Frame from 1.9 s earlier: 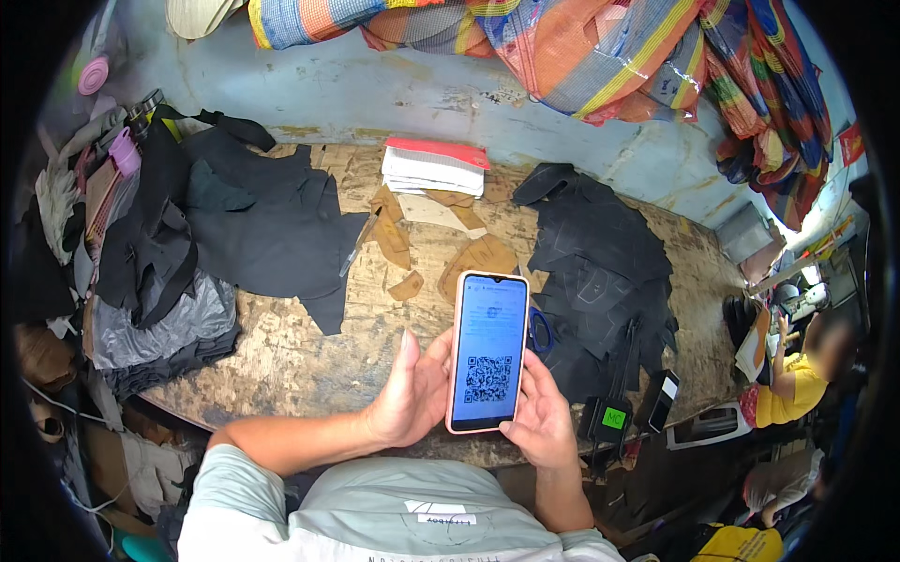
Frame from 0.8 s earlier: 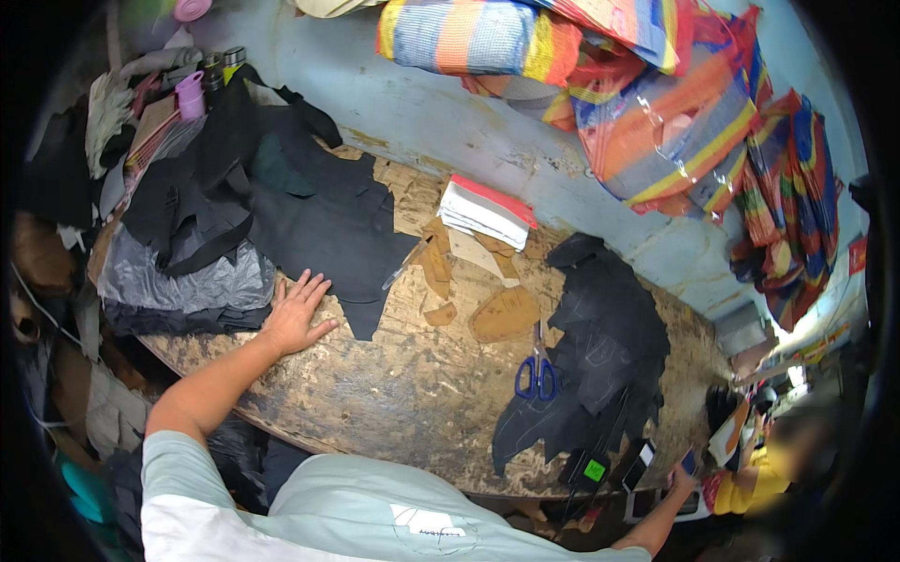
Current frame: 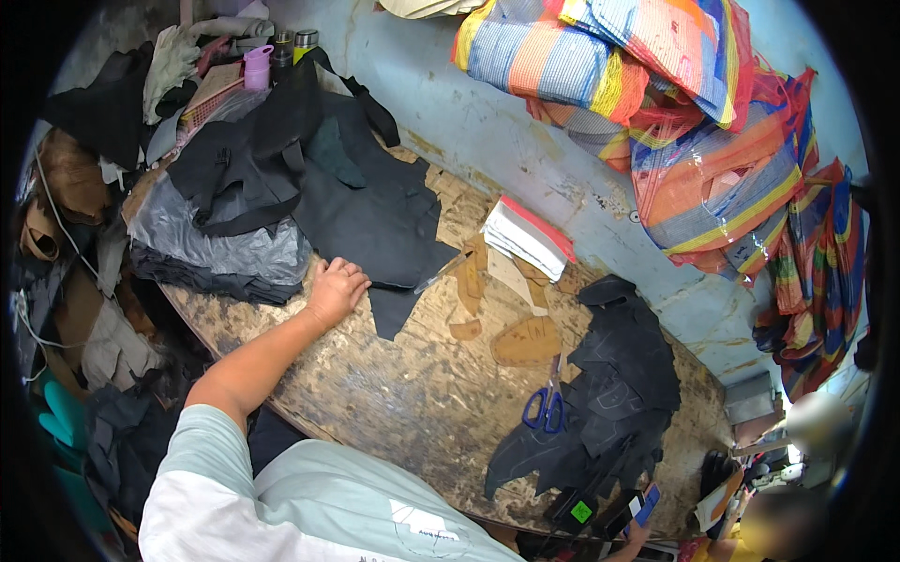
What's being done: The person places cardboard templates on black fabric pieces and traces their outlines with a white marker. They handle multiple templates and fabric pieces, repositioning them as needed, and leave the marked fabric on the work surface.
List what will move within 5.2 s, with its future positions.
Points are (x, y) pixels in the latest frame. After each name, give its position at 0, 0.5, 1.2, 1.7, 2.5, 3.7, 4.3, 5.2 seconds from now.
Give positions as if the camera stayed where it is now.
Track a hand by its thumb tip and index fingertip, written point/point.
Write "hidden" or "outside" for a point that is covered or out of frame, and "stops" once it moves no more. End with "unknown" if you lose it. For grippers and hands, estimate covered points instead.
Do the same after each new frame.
smartphone in a pink case: (647, 506) (645, 500) hidden hidden (648, 551) stops
long tapered black fabric piece: (377, 239) (378, 317) (419, 390) (401, 393) (401, 381) stops
white marker pen: (439, 274) (439, 274) (439, 274) (439, 274) (457, 289) (480, 413) (486, 409) (486, 403)
bunch of black fabric offcut strips: (250, 157) (250, 157) (250, 157) (250, 157) (250, 157) (251, 105) (63, 328) hidden
left hand: (366, 287)/(364, 278) (399, 378)/(396, 378) (362, 352)/(364, 308) (358, 366)/(350, 343) (361, 360)/(353, 344) (199, 123)/(191, 114) (139, 346)/(137, 345) (279, 348)/(272, 341)
right hand: (626, 516)/(633, 518) (628, 518)/(636, 519) (725, 492)/(725, 480) unknown

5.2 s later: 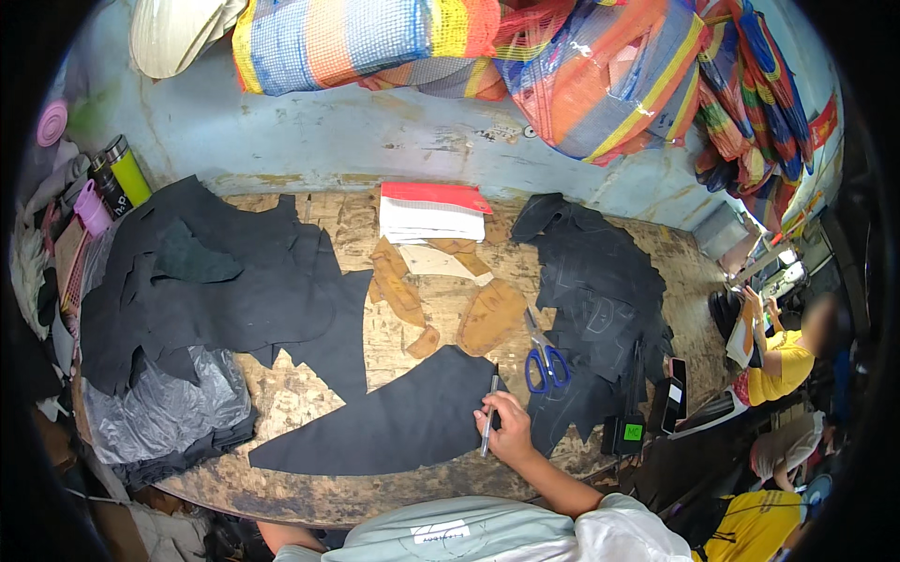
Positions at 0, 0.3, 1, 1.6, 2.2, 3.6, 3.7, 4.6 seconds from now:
long tapered black fabric piece: (398, 423) (398, 423) (398, 423) (410, 395) (388, 406) (382, 422) stops
white marker pen: (489, 410) (493, 410) (491, 339) (538, 348) (565, 349) (474, 387) (474, 387) (556, 351)
rounded brown cardboard template: (491, 318) (491, 318) (507, 297) (515, 313) stops
rounded black fabric piece: hidden hidden hidden (254, 317) (254, 317) (240, 302) (254, 317) (400, 391)
left hand: (281, 447)/(270, 444) (295, 462)/(284, 460) (315, 533)/(311, 529) (266, 433)/(255, 431) (198, 428)/(189, 424) (292, 311)/(282, 299) (313, 329)/(301, 318) (287, 374)/(286, 361)
right hand: (476, 414)/(485, 401) (480, 412)/(486, 399) (468, 343)/(490, 315) (505, 352)/(506, 349) (529, 352)/(527, 343) (456, 382)/(459, 379) (458, 382)/(459, 380) (519, 358)/(513, 322)

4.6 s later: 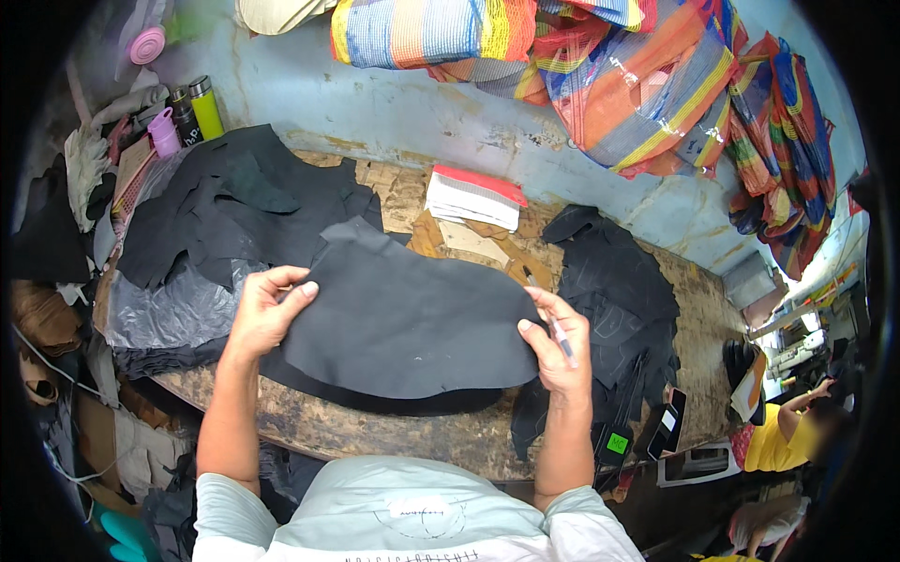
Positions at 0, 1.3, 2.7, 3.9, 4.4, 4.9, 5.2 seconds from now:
white marker pen: (554, 326) (487, 386) (528, 369) (408, 363) (433, 330) (452, 330) (487, 349)
rounded brown cardboard template: (530, 271) (424, 352) (434, 378) (443, 372) (427, 380) stops
rounded black fabric piece: (408, 320) (368, 371) stops
left hand: (316, 289)/(318, 280) (443, 424)/(437, 384) (465, 458)/(461, 408) (477, 466)/(455, 424) (474, 460)/(451, 421) (472, 447)/(452, 405) (468, 437)/(451, 399)
right hand: (519, 324)/(521, 291) (477, 375)/(470, 367) (515, 357)/(515, 354) (390, 382)/(400, 386) (408, 336)/(414, 341) (428, 333)/(431, 338) (458, 351)/(463, 352)

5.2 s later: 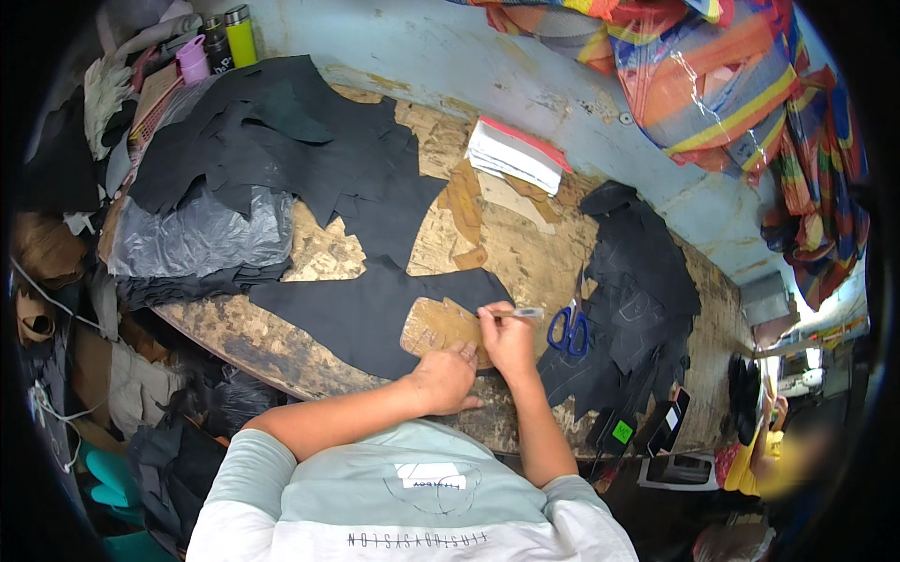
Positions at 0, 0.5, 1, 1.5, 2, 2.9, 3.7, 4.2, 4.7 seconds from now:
white marker pen: (512, 312) (463, 379) (559, 340) (506, 306) (482, 311) (516, 311) (470, 308) (465, 341) (542, 258)
rounded brown cardboard template: (444, 333) (456, 334) (392, 347) (369, 348) (403, 331) (479, 288) (240, 250) (225, 256) (228, 268)
rounded black fabric piece: (387, 320) (387, 320) (387, 320) (387, 320) (387, 320) (387, 320) (387, 320) (403, 322) (481, 217)
left hand: (478, 402)/(465, 359) (480, 323)/(474, 334) (402, 364)/(403, 332) (347, 356)/(322, 325) (350, 310)/(348, 297) (382, 296)/(380, 268) (187, 290)/(183, 267) (185, 296)/(183, 277) (187, 300)/(193, 284)
right hand: (481, 309)/(486, 311) (459, 376)/(464, 372) (525, 324)/(521, 322) (464, 296)/(465, 298) (449, 301)/(452, 301) (464, 305)/(462, 296) (431, 304)/(434, 303) (467, 308)/(472, 299) (537, 236)/(549, 228)

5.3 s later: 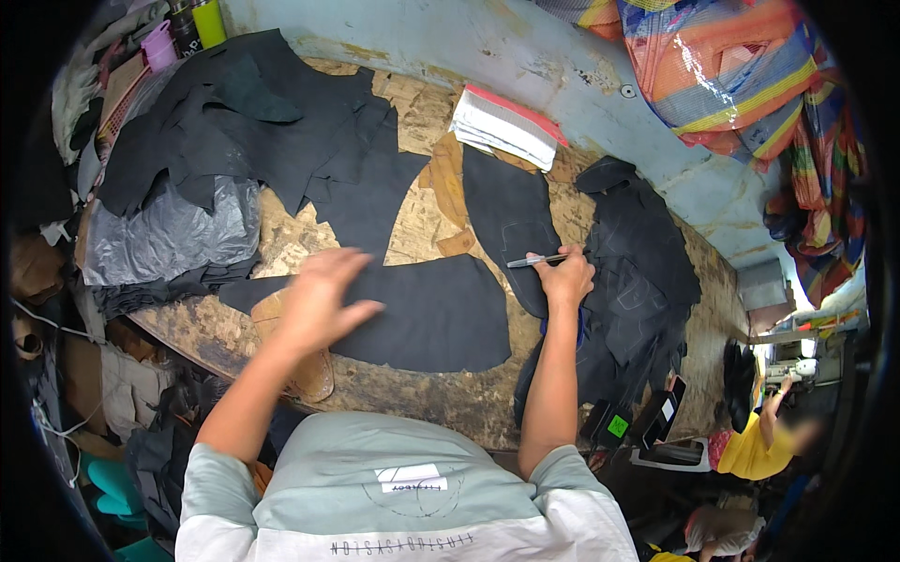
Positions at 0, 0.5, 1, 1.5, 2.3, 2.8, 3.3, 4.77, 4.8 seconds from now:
long tapered black fabric piece: (401, 315) (406, 202) (399, 171) (449, 178) (378, 310) (375, 310) (363, 296) (356, 355) (356, 355)
white marker pen: (541, 260) (578, 281) (569, 307) (656, 360) (486, 337) (494, 346) (552, 280) (591, 312) (596, 305)
rounded black fabric piece: (509, 225) (522, 221) (522, 221) (522, 221) (522, 221) (522, 221) (515, 227) (420, 256) (436, 243)
left hand: (364, 304)/(351, 258) (411, 191)/(414, 170) (246, 84)/(288, 42) (223, 172)/(240, 64) (284, 312)/(280, 268) (280, 314)/(277, 290) (262, 291)/(261, 267) (292, 226)/(369, 233) (289, 213)/(364, 218)
right hand: (532, 259)/(563, 253) (543, 230)/(535, 228) (521, 265)/(535, 220) (588, 314)/(621, 231) (477, 303)/(478, 267) (487, 311)/(487, 297) (536, 276)/(578, 259) (522, 264)/(517, 238) (538, 258)/(535, 232)

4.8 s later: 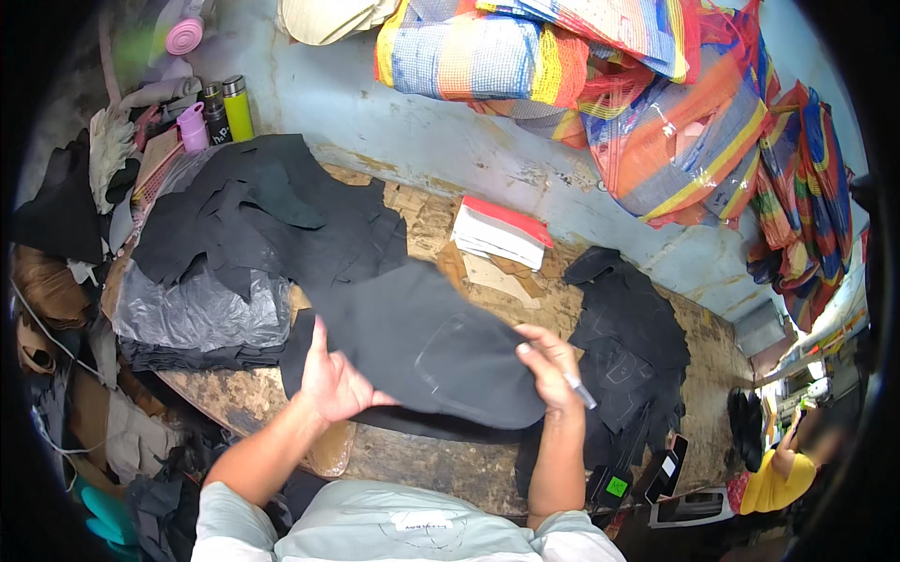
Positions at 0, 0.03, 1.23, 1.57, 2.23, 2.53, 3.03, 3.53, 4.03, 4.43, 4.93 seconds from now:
white marker pen: (574, 382) (579, 376) (417, 310) (420, 319) (486, 342) (468, 376) (471, 353) (388, 399) stops
rounded black fabric piece: (429, 344) (441, 334) (524, 286) stops
black fabric piece with dark green folded corner: (274, 222) (274, 222) (297, 201) (283, 221) (403, 356) (407, 371) (252, 179) (239, 201) stops
left hand: (323, 316)/(386, 325) (321, 305)/(382, 313) (285, 210)/(291, 210) (326, 301)/(331, 240) (386, 430)/(390, 414) (382, 353)/(353, 333) (210, 180)/(200, 196) (311, 247)/(310, 235) (337, 270)/(328, 247) (314, 254)/(324, 241) (359, 267)/(333, 243)
right hand: (513, 348)/(509, 327) (527, 342)/(524, 321) (414, 298)/(423, 284) (417, 301)/(425, 290) (472, 303)/(461, 305) (456, 362)/(476, 333) (435, 298)/(440, 288) (363, 398)/(370, 373) stops

